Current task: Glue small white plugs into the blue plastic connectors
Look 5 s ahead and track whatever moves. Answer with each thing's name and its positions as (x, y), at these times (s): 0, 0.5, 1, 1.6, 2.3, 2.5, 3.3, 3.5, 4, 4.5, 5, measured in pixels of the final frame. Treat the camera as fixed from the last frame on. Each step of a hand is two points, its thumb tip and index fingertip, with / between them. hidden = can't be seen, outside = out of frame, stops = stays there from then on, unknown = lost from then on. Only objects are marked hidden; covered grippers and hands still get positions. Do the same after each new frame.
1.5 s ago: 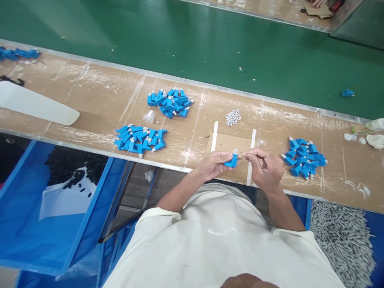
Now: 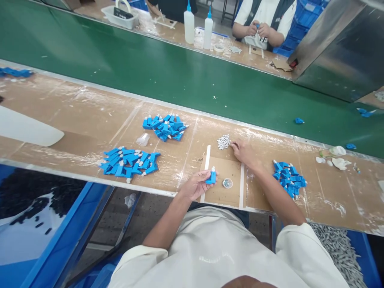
blue plastic connector: (212, 178) (212, 176) (218, 174) (223, 178) (226, 180) (226, 180) (226, 181) (227, 183) (192, 138) hidden hidden
blue plastic connector: (299, 121) (299, 121) (299, 121) (299, 121) (299, 121) (299, 121) (299, 121) (299, 121) (299, 121) (299, 121) (259, 108)
small white plug: hidden (231, 144) (237, 167) (238, 170) (231, 177) (230, 177) hidden hidden hidden hidden hidden
left hand: (213, 173)/(215, 174) (213, 172)/(216, 175) (218, 169)/(221, 172) (224, 172)/(228, 176) (227, 177)/(227, 174) (226, 177)/(227, 174) (229, 180)/(226, 177) (229, 181)/(227, 179) (195, 136)/(192, 135) (173, 99)/(172, 104) (219, 161)/(221, 162)
right hand: (231, 144)/(228, 146) (233, 146)/(232, 149) (240, 169)/(236, 164) (242, 171)/(239, 169) (232, 177)/(232, 178) (231, 177)/(230, 177) (230, 180)/(233, 179) (231, 181)/(234, 182) (253, 179)/(250, 180) (282, 176)/(279, 178) (254, 108)/(255, 107)

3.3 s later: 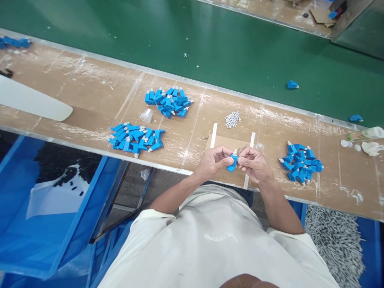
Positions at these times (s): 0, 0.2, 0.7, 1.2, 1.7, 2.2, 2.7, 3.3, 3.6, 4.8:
blue plastic connector: (233, 162) (233, 163) (197, 114) hidden hidden hidden hidden hidden hidden hidden
blue plastic connector: (293, 85) (293, 85) (293, 85) (293, 85) (281, 78) (253, 141) (259, 174) (232, 150) (228, 143) (214, 150)
blue plastic connector: (356, 118) (356, 118) (356, 118) (356, 118) (356, 118) (356, 118) (356, 118) (356, 118) (341, 111) hidden
left hand: (236, 160)/(233, 158) (236, 161)/(234, 160) (200, 112)/(198, 111) (175, 66)/(175, 74) (225, 139)/(228, 141) (241, 123)/(246, 146) (248, 165)/(254, 165) (229, 147)/(227, 145) (227, 141)/(224, 139) (211, 147)/(211, 145)
right hand: (237, 160)/(241, 160) (238, 162)/(242, 163) (263, 160)/(260, 161) (300, 159)/(294, 162) (274, 80)/(276, 78) (248, 144)/(244, 136) (263, 171)/(263, 154) unknown

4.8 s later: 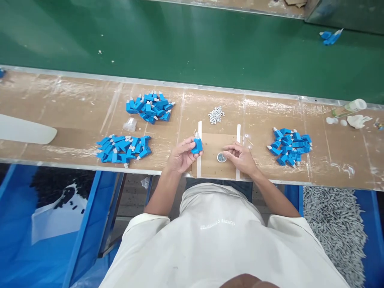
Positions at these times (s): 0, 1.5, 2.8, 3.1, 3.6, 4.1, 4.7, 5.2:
blue plastic connector: (197, 146) (216, 153) (215, 153) (210, 153) (200, 148) (199, 146) (201, 147) (207, 148)
thin wooden glue stick: (226, 153) (234, 149) (230, 151) (229, 153) hidden hidden hidden hidden
small white plug: hidden hidden hidden hidden hidden (223, 116) (227, 115) (225, 142)
left hand: (195, 144)/(196, 142) (217, 150)/(218, 155) (218, 151)/(219, 156) (214, 151)/(215, 154) (204, 148)/(205, 148) (204, 147)/(206, 149) (205, 147)/(205, 148) (212, 146)/(215, 148)
right hand: (221, 152)/(221, 150) (242, 143)/(240, 145) (240, 150)/(236, 149) (236, 150)/(232, 150) (229, 123)/(228, 122) (223, 115)/(223, 117) (228, 116)/(226, 120) (228, 141)/(227, 141)

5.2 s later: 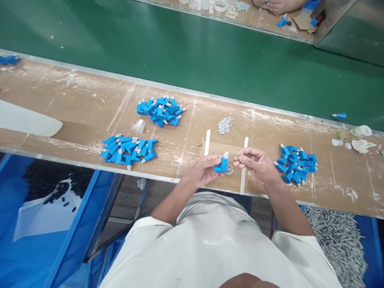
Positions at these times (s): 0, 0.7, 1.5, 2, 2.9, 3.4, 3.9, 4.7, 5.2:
blue plastic connector: (222, 165) (229, 167) (228, 170) (231, 173) (167, 108) hidden hidden hidden hidden
blue plastic connector: (340, 116) (340, 116) (340, 116) (340, 116) (340, 116) (340, 116) (304, 135) (232, 172) (214, 159)
thin wooden glue stick: hidden hidden hidden hidden hidden hidden hidden (237, 156) (232, 166)
small white plug: (236, 158) (237, 166) (232, 168) hidden hidden hidden hidden hidden hidden
left hand: (222, 160)/(223, 161) (229, 163)/(227, 165) (229, 170)/(227, 166) (230, 171)/(229, 170) (166, 105)/(167, 107) (195, 155)/(194, 157) (215, 150)/(216, 153) (229, 154)/(230, 153) (218, 150)/(216, 151)
right hand: (240, 158)/(237, 156) (239, 165)/(239, 165) (232, 168)/(234, 168) (235, 170)/(238, 170) (245, 170)/(245, 172) (302, 118)/(305, 120) unknown

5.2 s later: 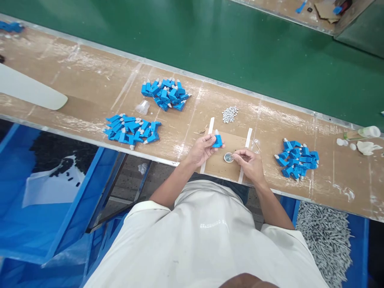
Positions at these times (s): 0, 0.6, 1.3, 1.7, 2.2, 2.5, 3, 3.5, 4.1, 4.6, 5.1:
blue plastic connector: (217, 140) (219, 141) (230, 154) (230, 155) (230, 154) (227, 153) (215, 147) (214, 144) (212, 144) (214, 149) (220, 152)
thin wooden glue stick: (233, 155) (234, 156) (244, 152) (243, 152) (242, 152) (248, 150) hidden hidden hidden hidden hidden
small white plug: hidden hidden hidden hidden hidden hidden hidden (234, 120) (233, 130) (241, 146) (241, 146)
left hand: (221, 137)/(219, 139) (221, 140)/(221, 141) (231, 150)/(232, 156) (231, 150)/(232, 157) (230, 150)/(230, 158) (228, 150)/(231, 154) (215, 146)/(218, 146) (216, 145)/(219, 146) (214, 144)/(218, 144) (213, 147)/(220, 147) (220, 148)/(227, 149)
right hand: (232, 154)/(232, 156) (236, 154)/(236, 159) (254, 149)/(255, 148) (251, 151)/(252, 149) (247, 152)/(247, 151) (256, 149)/(256, 148) (244, 137)/(244, 135) (234, 121)/(231, 123) (231, 132)/(233, 131) (243, 147)/(240, 146) (242, 146)/(239, 148)

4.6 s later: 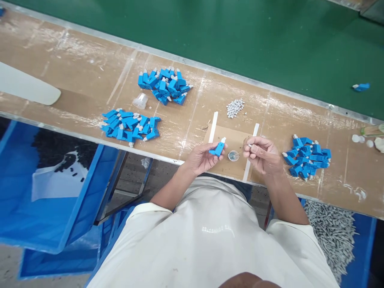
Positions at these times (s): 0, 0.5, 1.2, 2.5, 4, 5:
blue plastic connector: (218, 148) (225, 152) (229, 156) (233, 160) (171, 78) hidden
blue plastic connector: (361, 87) (361, 87) (361, 87) (361, 87) (361, 87) (302, 63)
small white plug: (248, 146) (249, 146) (235, 153) hidden hidden hidden
left hand: (217, 145)/(225, 145) (225, 147)/(232, 148) (229, 152)/(233, 151) (236, 158)/(236, 159) (180, 88)/(176, 88) (197, 90)/(195, 77)
right hand: (251, 148)/(246, 145) (250, 147)/(246, 147) (236, 153)/(236, 155) (238, 157)/(242, 156) (242, 156)/(239, 158) (296, 74)/(299, 68)

